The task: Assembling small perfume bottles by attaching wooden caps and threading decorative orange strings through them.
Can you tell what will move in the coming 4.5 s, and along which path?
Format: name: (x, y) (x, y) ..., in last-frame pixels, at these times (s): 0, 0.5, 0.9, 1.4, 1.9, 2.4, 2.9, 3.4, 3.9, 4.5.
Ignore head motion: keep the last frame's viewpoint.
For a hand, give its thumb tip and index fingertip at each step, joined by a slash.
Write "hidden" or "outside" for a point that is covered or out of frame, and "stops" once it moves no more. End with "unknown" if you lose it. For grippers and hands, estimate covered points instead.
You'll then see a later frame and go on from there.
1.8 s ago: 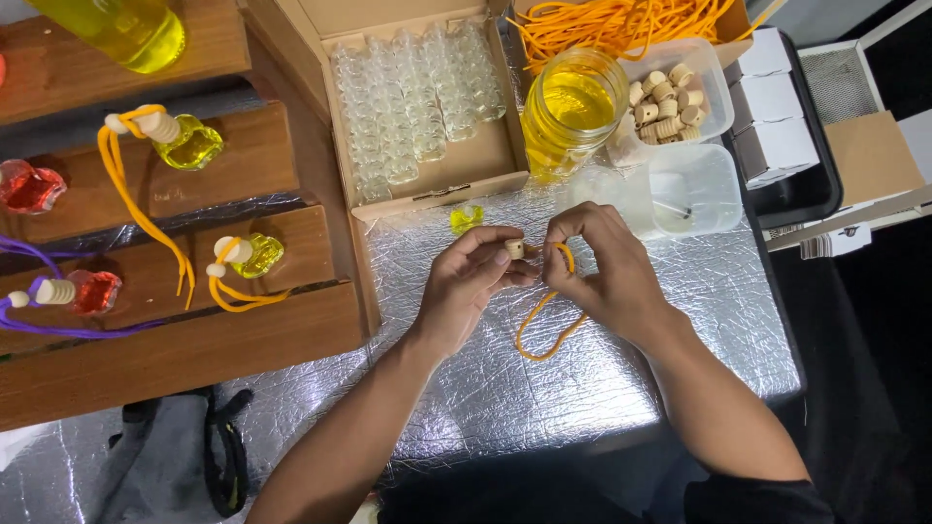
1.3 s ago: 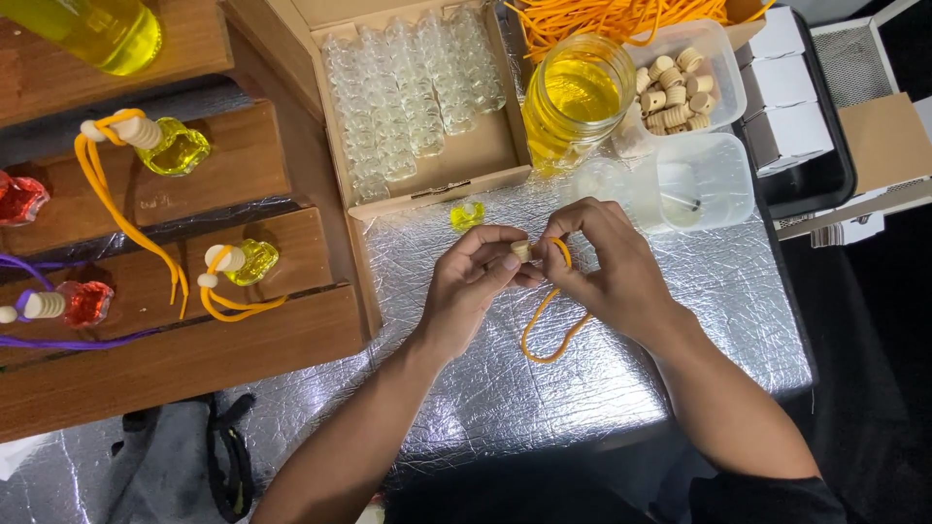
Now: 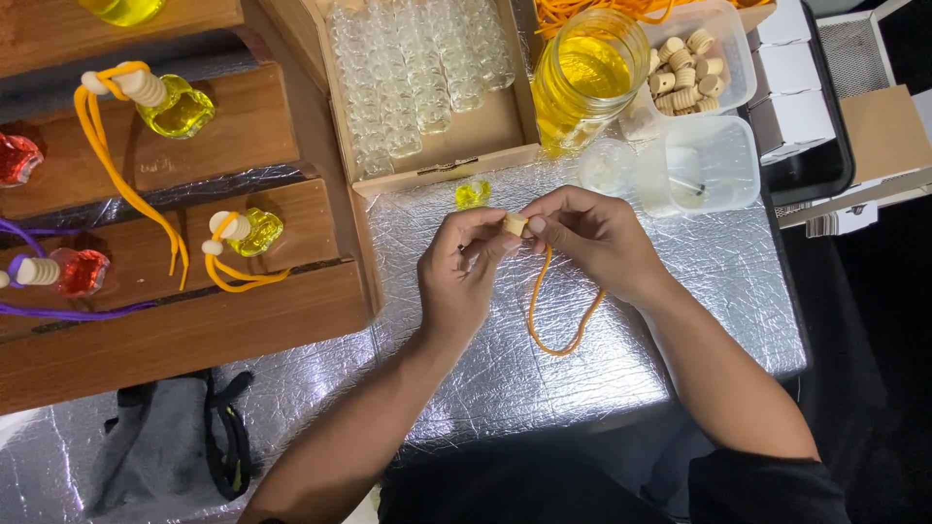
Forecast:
small ridged wooden cap: (514, 224) (517, 222) (513, 227) (518, 229) (522, 226) (528, 220) (542, 210) (533, 213) (546, 214) (560, 207)
orange string: (537, 342) (540, 338) (536, 335) (535, 333) (531, 321) (532, 315) (533, 302) (529, 299) (533, 295) (541, 264)
left hand: (514, 237)/(501, 216) (500, 226)/(503, 217) (499, 227)/(500, 225) (491, 228)/(492, 229) (480, 226)/(493, 218) (505, 229)/(513, 215) (511, 235)/(522, 206) (509, 243)/(516, 201) (512, 241)/(524, 208) (508, 272)/(538, 204)
right hand: (533, 226)/(521, 217) (534, 228)/(528, 212) (518, 258)/(514, 209) (519, 243)/(509, 215) (523, 238)/(511, 211) (530, 232)/(522, 201) (542, 221)/(537, 191) (537, 226)/(532, 191) (543, 221)/(539, 192) (554, 212)/(552, 189)

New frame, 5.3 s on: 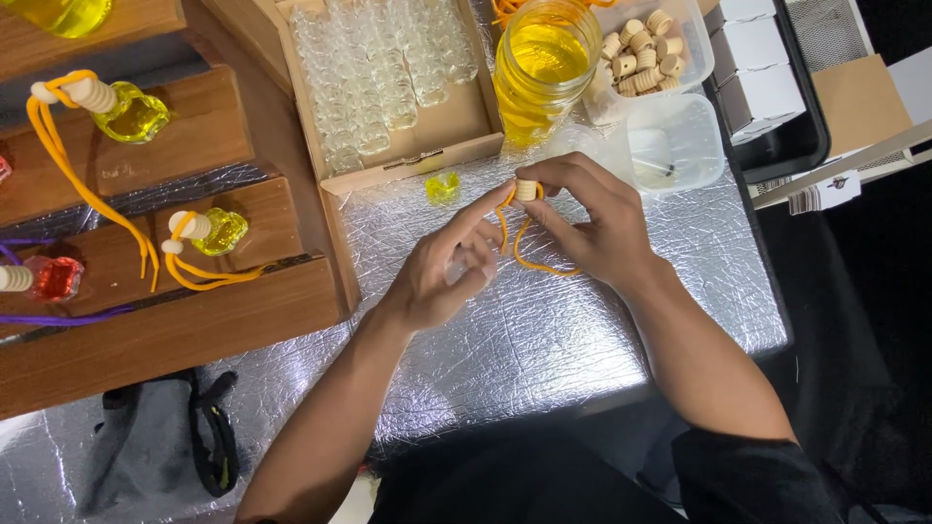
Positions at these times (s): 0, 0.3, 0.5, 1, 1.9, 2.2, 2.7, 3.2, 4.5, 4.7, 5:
small ridged wooden cap: (526, 189) (511, 206) (510, 206) (519, 199) (512, 203) (508, 200) (512, 197) (516, 205) (488, 206) stops
orange string: (520, 233) (515, 245) (517, 244) (524, 237) (528, 242) (527, 237) (530, 233) (525, 240) (515, 250) (511, 216) (515, 211)
left hand: (485, 271)/(503, 192) (479, 236)/(497, 199) (488, 235)/(494, 201) (492, 244)/(501, 200) (485, 235)/(495, 195) (483, 230)/(496, 199) (480, 236)/(493, 191) (503, 259)/(538, 301) (470, 220)/(475, 204) (463, 215)/(472, 197) (467, 221)/(480, 204)
right hand: (521, 200)/(518, 172) (509, 216)/(502, 192) (507, 219)/(498, 194) (514, 211)/(507, 185) (510, 222)/(502, 190) (507, 213)/(497, 188) (515, 211)/(507, 186) (518, 218)/(517, 187) (493, 219)/(482, 190) (486, 227)/(480, 187) (490, 217)/(483, 189)

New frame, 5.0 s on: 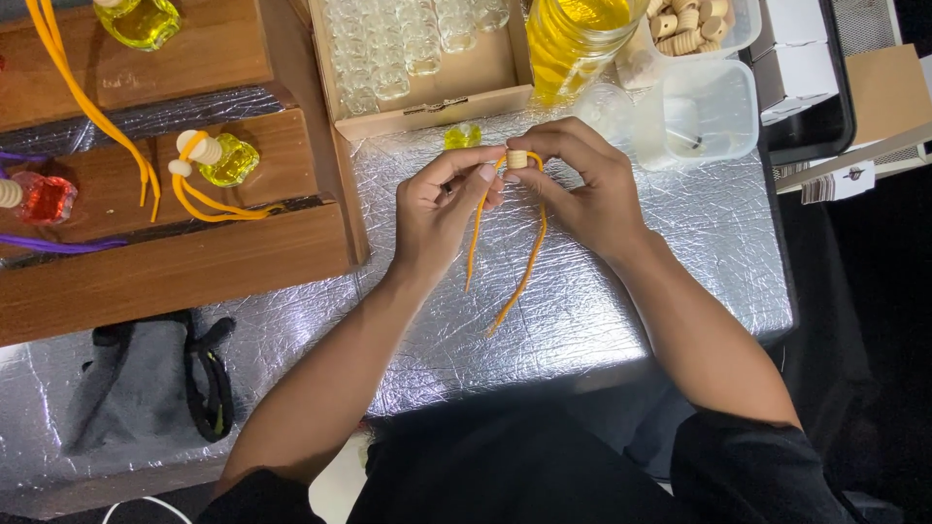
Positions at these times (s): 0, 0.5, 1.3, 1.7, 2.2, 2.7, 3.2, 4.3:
small ridged wooden cap: (517, 159) (514, 158) (530, 149) (534, 146) (523, 152) (497, 192) (507, 199) (552, 145)
orange string: (540, 164) (538, 163) (547, 151) (550, 149) (541, 155) (515, 192) (522, 222) (538, 199)
left hand: (489, 172)/(503, 155) (489, 171)/(498, 147) (503, 188)/(512, 139) (509, 194)/(515, 136) (498, 182)/(507, 143) (486, 183)/(478, 172) (509, 193)/(494, 171) (522, 255)/(536, 250)
right hand: (512, 170)/(509, 138) (516, 167)/(510, 140) (531, 155)/(526, 129) (531, 154)/(531, 129) (521, 161)/(520, 137) (498, 201)/(494, 177) (505, 197)/(494, 185) (557, 139)/(553, 137)

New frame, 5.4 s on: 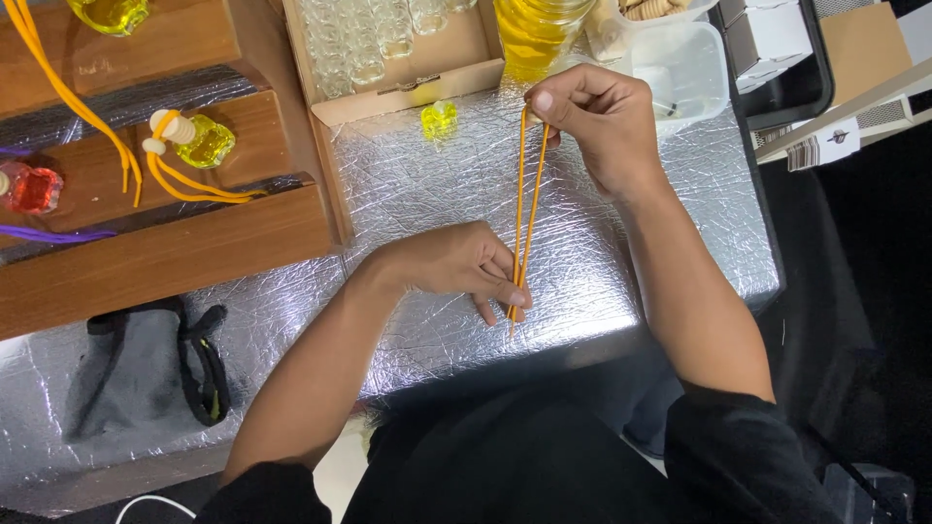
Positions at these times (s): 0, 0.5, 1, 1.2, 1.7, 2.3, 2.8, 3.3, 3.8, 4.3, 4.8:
small ridged wooden cap: (536, 111) (537, 105) (528, 123) (516, 134) (483, 145) (489, 133) (483, 160) (508, 127) (523, 111) (541, 102) (539, 102)
orange string: (532, 196) (530, 200) (527, 209) (503, 182) (460, 192) (458, 196) (472, 200) (493, 187) (517, 198) (530, 198) (530, 195)
left hand: (523, 304)/(529, 308) (524, 304)/(529, 308) (523, 299)/(529, 297) (516, 237)/(529, 193) (463, 141)/(464, 127) (463, 143)/(473, 123) (482, 158)/(466, 144) (495, 186)/(499, 169) (511, 287)/(515, 281) (516, 310)/(525, 307) (518, 313)/(525, 310)
right hand: (534, 97)/(536, 101) (539, 91)/(539, 95) (528, 112)/(526, 104) (518, 124)/(515, 114) (476, 168)/(479, 127) (484, 151)/(489, 113) (476, 181)/(476, 143) (515, 128)/(523, 113) (529, 108)/(539, 95) (548, 90)/(548, 89) (546, 92)/(548, 88)

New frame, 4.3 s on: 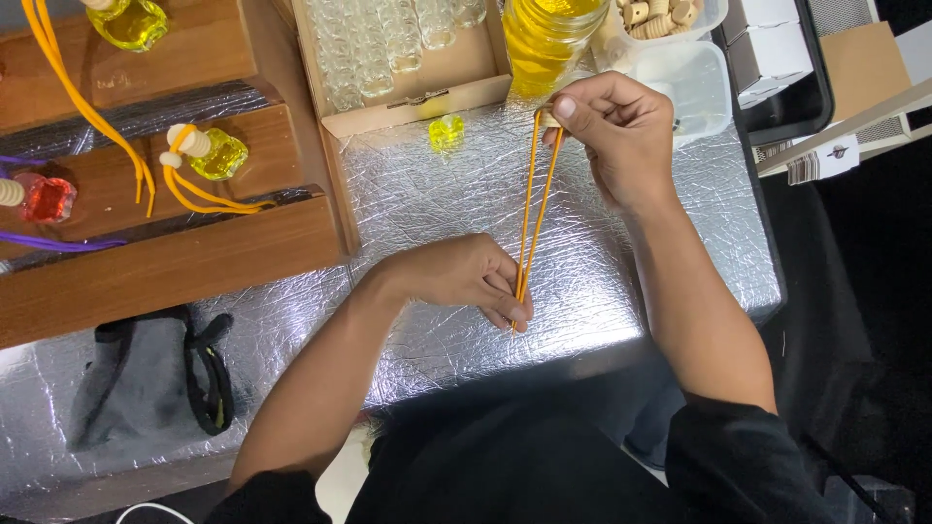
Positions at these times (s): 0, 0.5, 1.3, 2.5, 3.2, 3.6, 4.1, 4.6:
small ridged wooden cap: (549, 118) (548, 118) (550, 117) (529, 119) (523, 124) (518, 133) (516, 129) (504, 131)
orange string: (537, 211) (537, 208) (537, 208) (507, 122) (505, 125) (500, 132) (503, 127) (492, 127)
small yellow perfume bottle: (446, 132) (446, 132) (446, 132) (446, 132) (453, 156) (501, 167) (501, 158) (489, 151)
left hand: (522, 321)/(531, 318) (525, 324)/(531, 321) (522, 325)/(527, 323) (416, 166)/(429, 143) (448, 179)/(465, 182) (507, 196)/(506, 185) (516, 183)/(481, 134) (498, 170)/(480, 140)
right hand: (556, 106)/(556, 104) (554, 108)/(556, 104) (556, 106)/(560, 99) (533, 118)/(538, 100) (530, 120)/(534, 105) (528, 125)/(530, 110) (522, 127)/(526, 105) (509, 138)/(507, 113)

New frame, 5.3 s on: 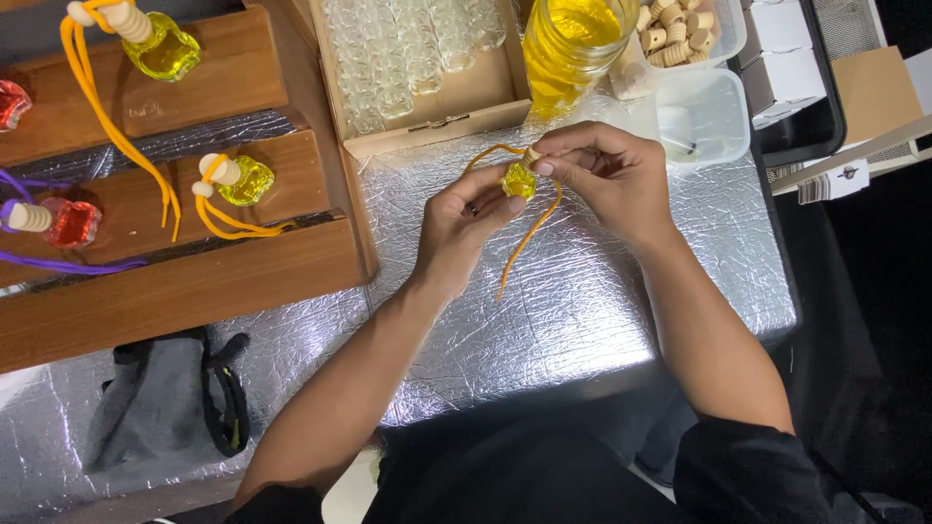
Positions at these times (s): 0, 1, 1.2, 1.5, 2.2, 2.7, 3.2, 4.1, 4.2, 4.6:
orange string: (514, 150) (505, 165) (501, 165) (502, 161) (507, 163) stops
left hand: (522, 202)/(516, 167) (502, 188)/(519, 173) (522, 201)/(513, 164) (503, 190)/(516, 169) (525, 215)/(518, 175) (501, 183)/(503, 175) (528, 209)/(506, 173) (503, 180)/(518, 176) (501, 180)/(514, 177) (508, 187)/(520, 178)
right hand: (535, 165)/(538, 140) (528, 169)/(523, 146) (524, 175)/(523, 150) (521, 172)/(523, 149) (528, 170)/(531, 148) (526, 169)/(531, 145) (521, 177)/(528, 149) (533, 163)/(524, 147) (531, 162)/(519, 147) (531, 164)/(516, 149)

